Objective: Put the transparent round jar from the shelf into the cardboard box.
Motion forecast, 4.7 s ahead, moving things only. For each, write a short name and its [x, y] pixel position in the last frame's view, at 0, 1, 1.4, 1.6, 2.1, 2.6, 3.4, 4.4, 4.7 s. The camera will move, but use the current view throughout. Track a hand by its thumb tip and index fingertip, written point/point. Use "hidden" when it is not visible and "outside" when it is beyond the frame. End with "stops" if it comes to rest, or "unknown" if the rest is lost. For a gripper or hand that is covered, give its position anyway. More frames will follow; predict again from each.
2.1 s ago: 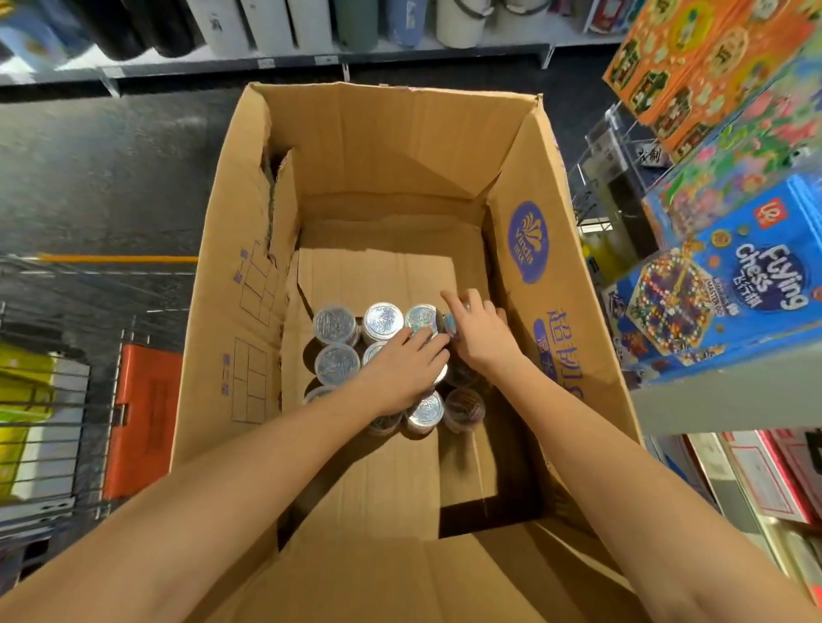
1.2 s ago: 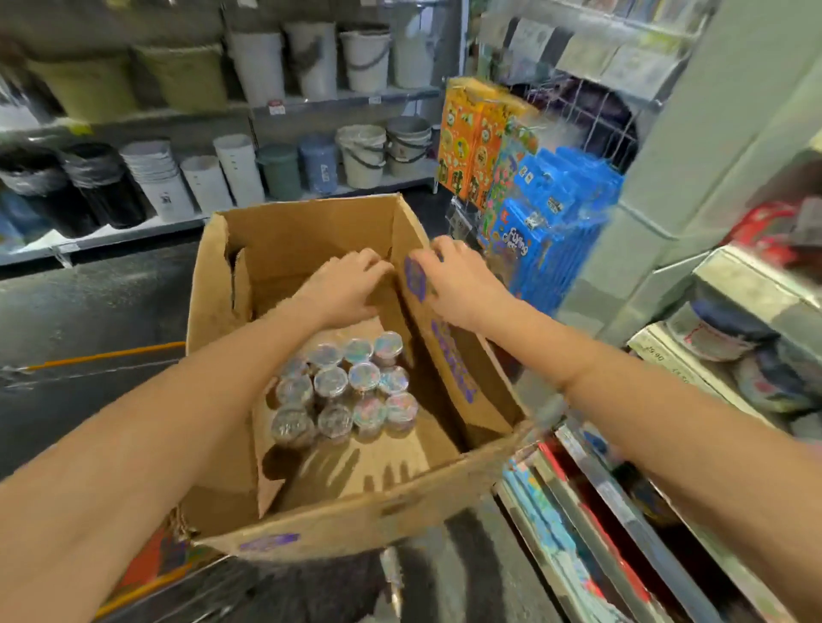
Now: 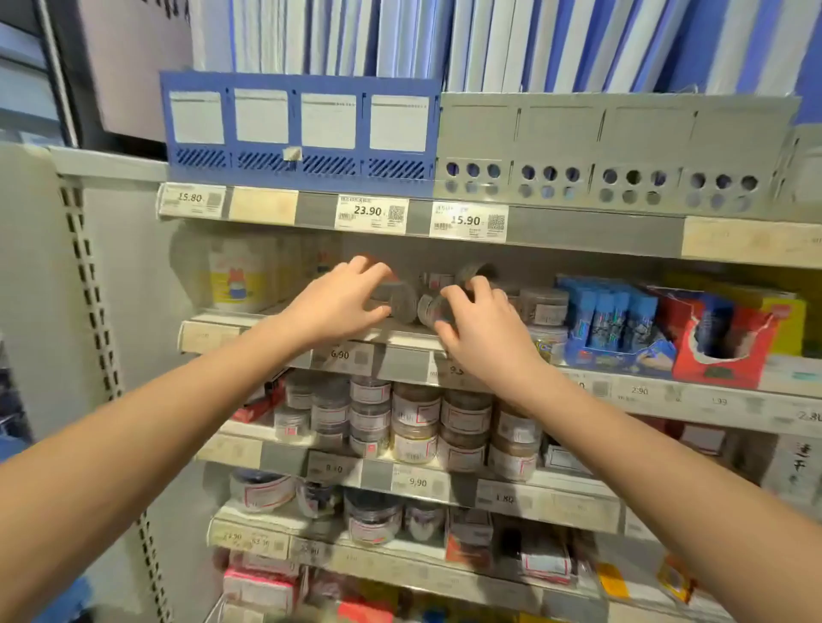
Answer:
transparent round jar of silver clips: [396, 302] [406, 301] [394, 310] [336, 357] outside outside hidden hidden outside
transparent round jar of colored clips: [433, 310] [434, 303] [434, 310] [385, 358] outside outside outside outside outside
left hand: [391, 305]/[386, 278] [416, 318]/[429, 288] [408, 331]/[411, 286] [344, 384]/[350, 332] outside outside outside outside outside
right hand: [439, 320]/[449, 295] [445, 314]/[441, 302] [448, 326]/[445, 289] [401, 376]/[390, 333] outside outside outside outside outside

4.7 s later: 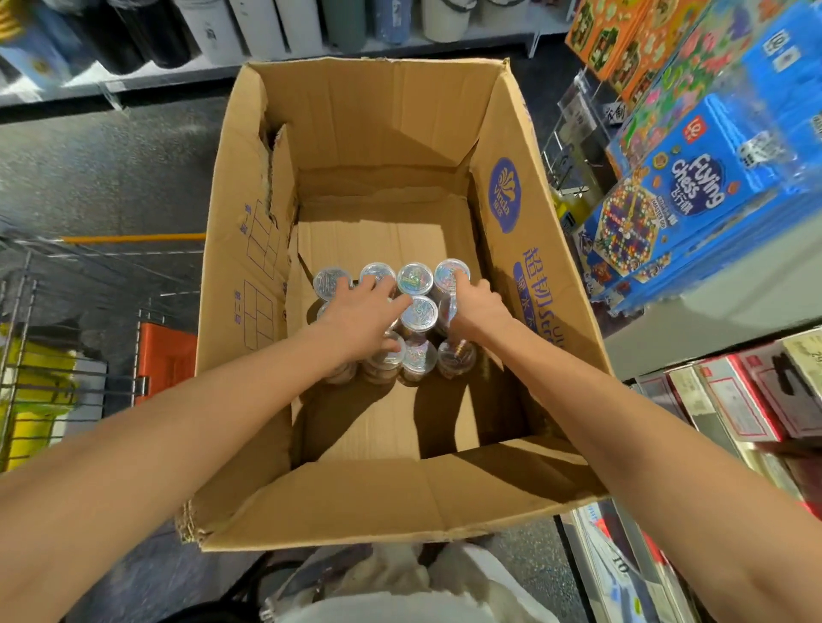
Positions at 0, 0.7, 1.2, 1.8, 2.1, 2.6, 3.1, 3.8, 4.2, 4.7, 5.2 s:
transparent round jar of silver clips: hidden hidden hidden hidden hidden hidden hidden hidden outside [544, 197] [388, 259]
transparent round jar of silver clips: hidden hidden hidden hidden hidden hidden hidden hidden outside [658, 231] [454, 273]
left hand: [401, 342]/[406, 294] outside unknown
right hand: [454, 328]/[458, 272] outside unknown

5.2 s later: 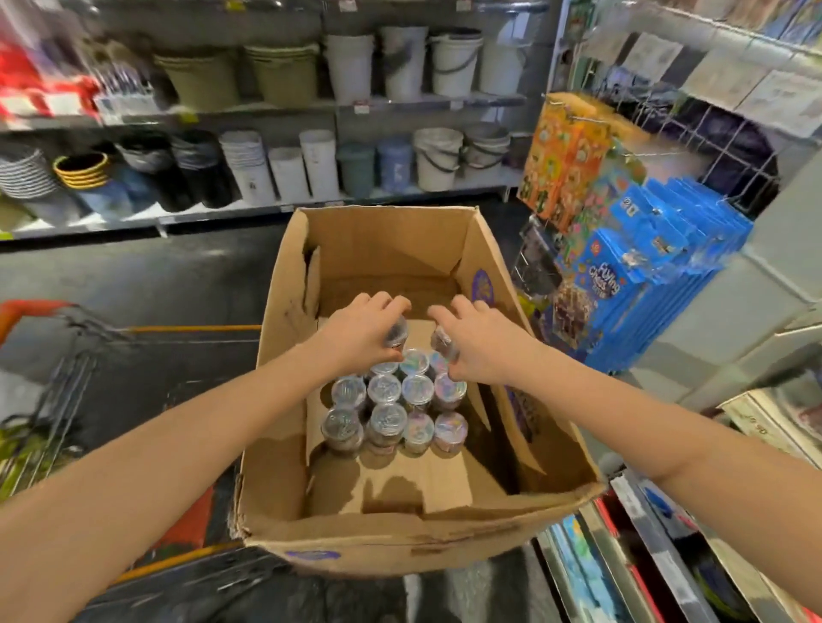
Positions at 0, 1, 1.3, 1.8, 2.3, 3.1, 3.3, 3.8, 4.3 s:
transparent round jar of silver clips: [394, 333] [359, 355] [357, 358] [356, 357] [347, 357] stops
transparent round jar of silver clips: [443, 340] [383, 351] stops
left hand: [407, 353]/[409, 303] [370, 362]/[359, 334] [364, 366]/[357, 337] [360, 365]/[356, 338] [361, 352]/[352, 313] [565, 258]/[593, 192] [798, 264]/outside unknown
right hand: [447, 367]/[434, 312] [384, 358]/[378, 327] [376, 360]/[370, 330] [380, 363]/[369, 330] [391, 338]/[364, 317] [600, 287]/[625, 214] outside unknown

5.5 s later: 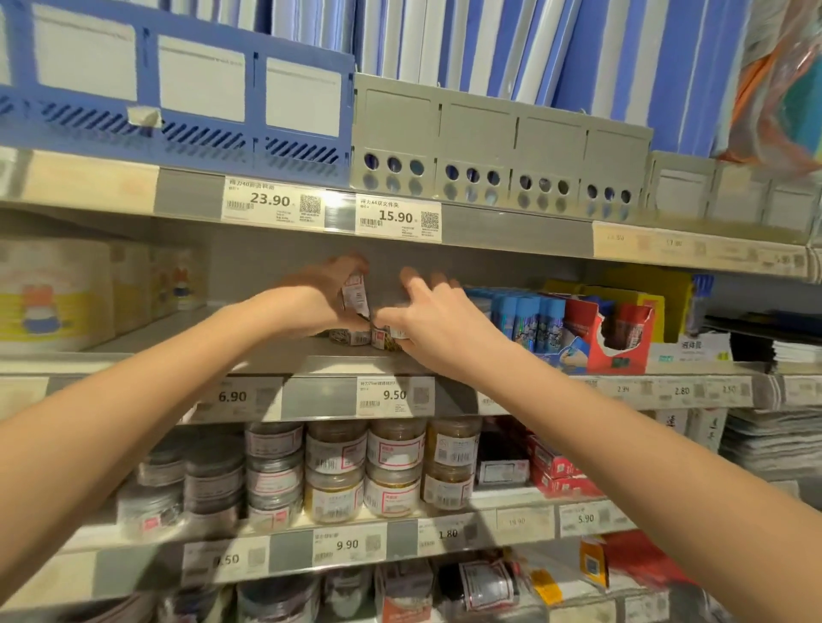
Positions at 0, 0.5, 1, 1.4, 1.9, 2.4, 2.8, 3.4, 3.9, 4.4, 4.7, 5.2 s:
transparent round jar of silver clips: [355, 297] outside hidden hidden hidden hidden hidden hidden hidden hidden hidden hidden
left hand: [374, 328]/[367, 281] [110, 528]/[118, 410] unknown
right hand: [400, 320]/[373, 311] [197, 492]/[161, 435] unknown

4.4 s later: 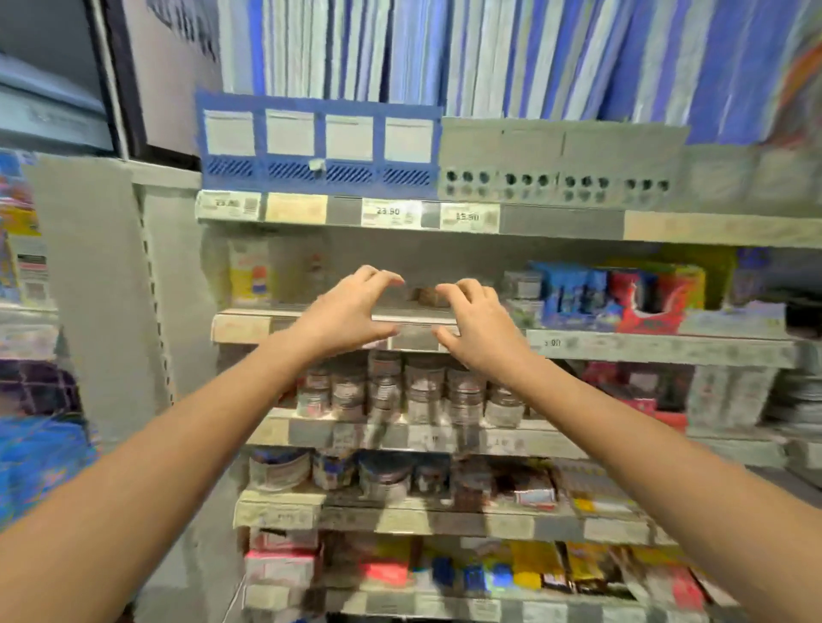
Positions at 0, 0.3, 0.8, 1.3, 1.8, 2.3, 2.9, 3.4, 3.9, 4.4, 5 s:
transparent round jar of colored pins: hidden [477, 293] [477, 293] [472, 286] [384, 323] [10, 542] outside outside outside outside outside
transparent round jar of silver clips: hidden [497, 302] [497, 302] [497, 298] [447, 331] [142, 475] outside outside outside outside hidden
left hand: [399, 331]/[401, 281] [454, 307]/[455, 270] [486, 309]/[490, 276] [480, 305]/[475, 270] [408, 352]/[400, 297] [81, 562]/[54, 497] outside outside outside outside outside
right hand: [435, 326]/[439, 287] [494, 308]/[500, 278] [502, 286]/[504, 267] [502, 287]/[507, 267] [439, 346]/[448, 293] [144, 507]/[134, 457] outside outside outside outside outside

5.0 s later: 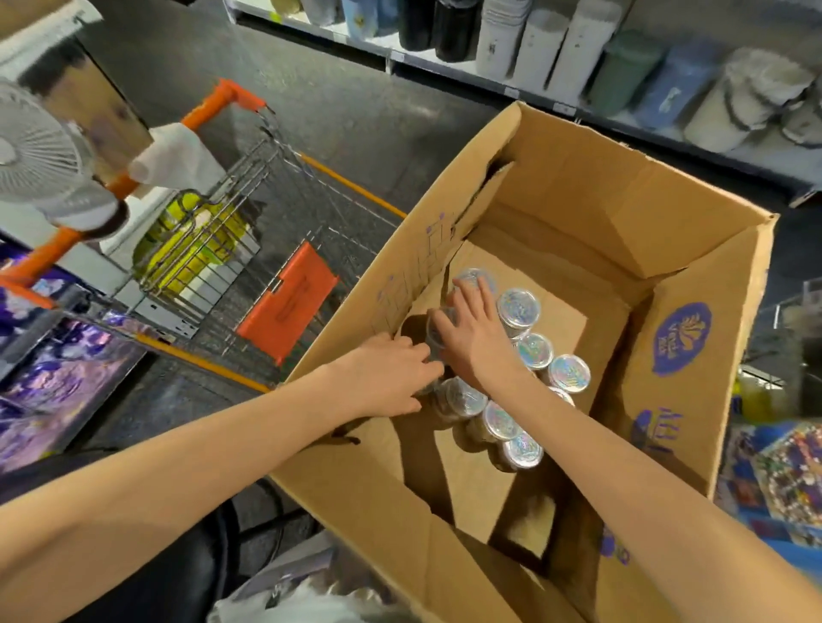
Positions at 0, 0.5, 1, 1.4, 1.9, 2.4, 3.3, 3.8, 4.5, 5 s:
left hand: [430, 394]/[449, 356] [425, 371]/[434, 342] [470, 335]/[489, 306] [807, 364]/outside unknown
right hand: [452, 357]/[453, 331] [449, 354]/[444, 315] [494, 339]/[509, 280] outside unknown

